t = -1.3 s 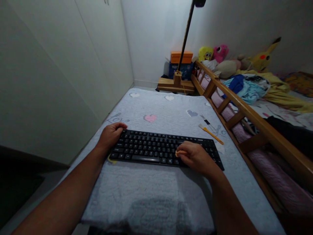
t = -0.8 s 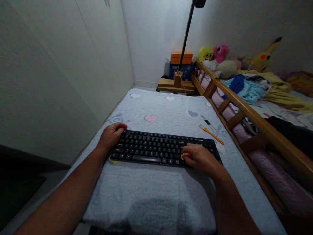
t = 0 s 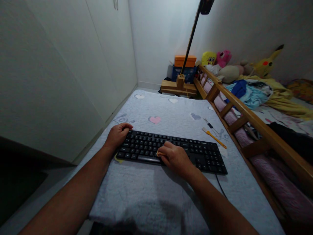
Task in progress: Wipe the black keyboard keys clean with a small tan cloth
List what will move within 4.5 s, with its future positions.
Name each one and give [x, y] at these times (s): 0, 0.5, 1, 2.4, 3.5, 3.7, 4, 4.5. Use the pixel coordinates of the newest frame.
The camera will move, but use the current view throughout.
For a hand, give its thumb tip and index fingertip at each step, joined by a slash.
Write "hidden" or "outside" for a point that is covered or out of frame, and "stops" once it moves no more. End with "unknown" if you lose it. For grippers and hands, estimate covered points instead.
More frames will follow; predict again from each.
small tan cloth: [159, 154] [166, 155] [177, 156] [190, 157] [174, 157] [167, 161] [168, 161] [182, 162]
left hand: [129, 130]/[132, 129] [129, 130]/[132, 129] [129, 130]/[132, 129] [143, 137]/[145, 136] [144, 149]/[145, 149] [128, 141]/[130, 140] [128, 143]/[129, 142] [138, 149]/[141, 148]
right hand: [159, 154]/[158, 157] [166, 155]/[167, 159] [178, 156]/[178, 161] [192, 158]/[193, 163] [173, 159]/[172, 160] [167, 160]/[165, 164] [169, 162]/[168, 165] [183, 162]/[183, 167]

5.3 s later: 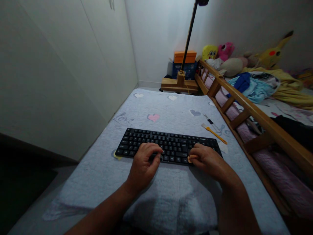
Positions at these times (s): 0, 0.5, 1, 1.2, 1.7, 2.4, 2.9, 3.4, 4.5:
small tan cloth: [192, 158] [172, 152] [167, 160] [168, 164] [169, 170] [160, 163] [147, 134] [146, 133] [149, 143]
left hand: [158, 154]/[162, 154] [164, 160]/[164, 156] [163, 157]/[162, 156] [163, 158]/[163, 157] [162, 160]/[170, 156] [156, 149]/[159, 154] [149, 133]/[147, 138] [146, 128]/[147, 132] [145, 140]/[149, 144]
right hand: [192, 157]/[192, 164] [168, 153]/[172, 155] [166, 154]/[165, 158] [164, 155]/[163, 160] [164, 157]/[159, 161] [157, 162]/[154, 158] [166, 155]/[168, 156] [172, 150]/[173, 152] [156, 168]/[148, 166]

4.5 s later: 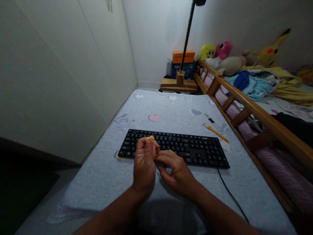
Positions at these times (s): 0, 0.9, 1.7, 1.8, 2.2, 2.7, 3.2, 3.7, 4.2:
small tan cloth: [152, 143] [166, 149] [167, 151] [166, 151] [168, 150] [166, 153] [159, 151] [169, 153] [166, 153]
left hand: [148, 140]/[153, 144] [164, 150]/[165, 150] [168, 152]/[167, 152] [167, 151]/[166, 153] [167, 151]/[167, 154] [164, 153]/[165, 155] [156, 150]/[157, 154] [168, 153]/[169, 154] [166, 152]/[166, 155]
right hand: [159, 168]/[151, 166] [209, 133]/[206, 134] [210, 134]/[209, 134] [210, 134]/[209, 134] [210, 135]/[208, 135] stops

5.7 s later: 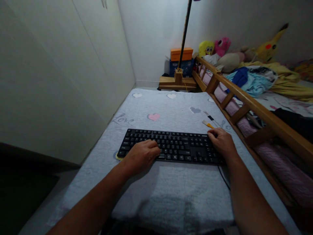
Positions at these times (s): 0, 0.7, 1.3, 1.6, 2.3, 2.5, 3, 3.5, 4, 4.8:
small tan cloth: hidden hidden hidden hidden hidden hidden hidden [139, 155] [137, 154] [130, 152]
left hand: [158, 152]/[155, 158] [158, 150]/[156, 155] [151, 151]/[150, 156] [140, 151]/[141, 156] [168, 156]/[165, 160] [163, 156]/[160, 161] [149, 155]/[149, 159] [138, 155]/[139, 159] [135, 156]/[136, 157] [129, 153]/[130, 155]

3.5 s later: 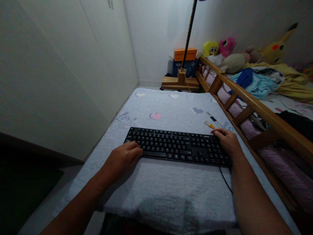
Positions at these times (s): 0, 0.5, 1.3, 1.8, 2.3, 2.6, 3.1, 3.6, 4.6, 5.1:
small tan cloth: [141, 153] [139, 152] [133, 149] [133, 152] [121, 149] [127, 149] [132, 149] [125, 150] [148, 146] [138, 146]
left hand: [140, 153]/[140, 157] [137, 153]/[138, 155] [131, 151]/[133, 152] [131, 152]/[133, 153] [119, 151]/[122, 151] [125, 151]/[128, 152] [130, 151]/[133, 152] [124, 152]/[126, 152] [146, 146]/[148, 149] [136, 146]/[139, 148]

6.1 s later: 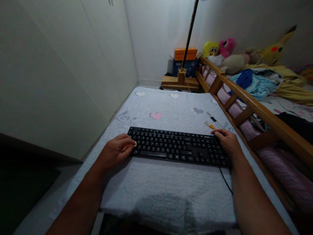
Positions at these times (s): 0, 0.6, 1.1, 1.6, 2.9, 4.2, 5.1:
small tan cloth: [135, 144] [126, 144] [133, 142] [159, 149] [159, 151] [160, 150] [149, 148]
left hand: [133, 146]/[136, 147] [125, 147]/[126, 148] [132, 143]/[134, 145] [158, 149]/[157, 153] [155, 150]/[159, 153] [159, 151]/[159, 154] [147, 147]/[149, 151]

